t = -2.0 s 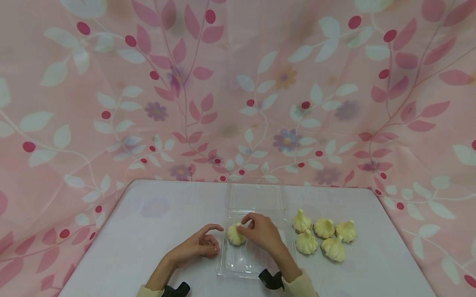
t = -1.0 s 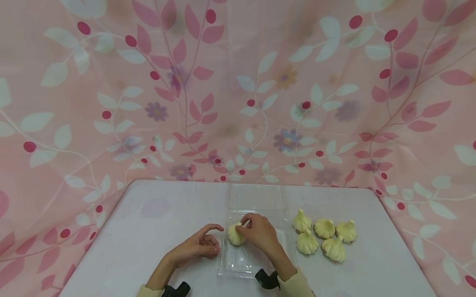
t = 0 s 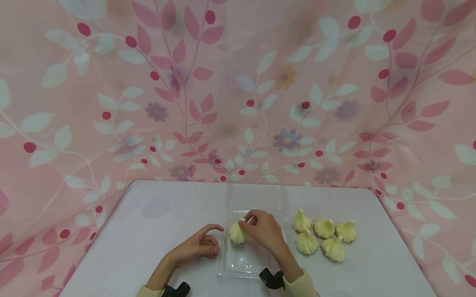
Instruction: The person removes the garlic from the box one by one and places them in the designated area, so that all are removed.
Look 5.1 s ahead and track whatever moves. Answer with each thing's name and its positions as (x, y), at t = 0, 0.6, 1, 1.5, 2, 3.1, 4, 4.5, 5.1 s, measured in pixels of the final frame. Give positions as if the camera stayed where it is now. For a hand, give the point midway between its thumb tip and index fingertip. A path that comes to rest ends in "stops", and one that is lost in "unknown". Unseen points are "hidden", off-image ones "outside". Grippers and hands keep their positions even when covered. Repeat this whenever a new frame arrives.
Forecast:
pale garlic bulb: (239, 233) (246, 227) (252, 225) (260, 222) (267, 221) (286, 221) (301, 220) (311, 220) (322, 221)
right hand: (241, 225) (250, 219) (257, 217) (265, 215) (272, 214) (292, 214) (308, 214) (320, 214) (332, 214)

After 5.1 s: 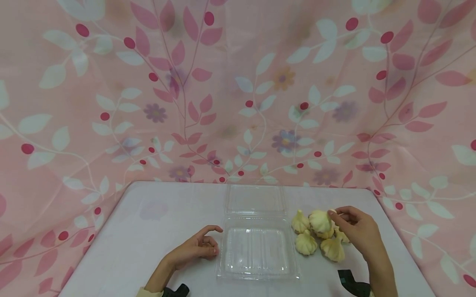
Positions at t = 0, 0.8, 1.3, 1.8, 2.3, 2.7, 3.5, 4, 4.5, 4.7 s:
pale garlic bulb: (321, 221) (334, 223) (343, 226) (353, 231) (360, 238) (359, 242) (356, 252) (355, 254) stops
right hand: (331, 214) (346, 217) (357, 221) (368, 223) (374, 230) (373, 235) (366, 244) stops

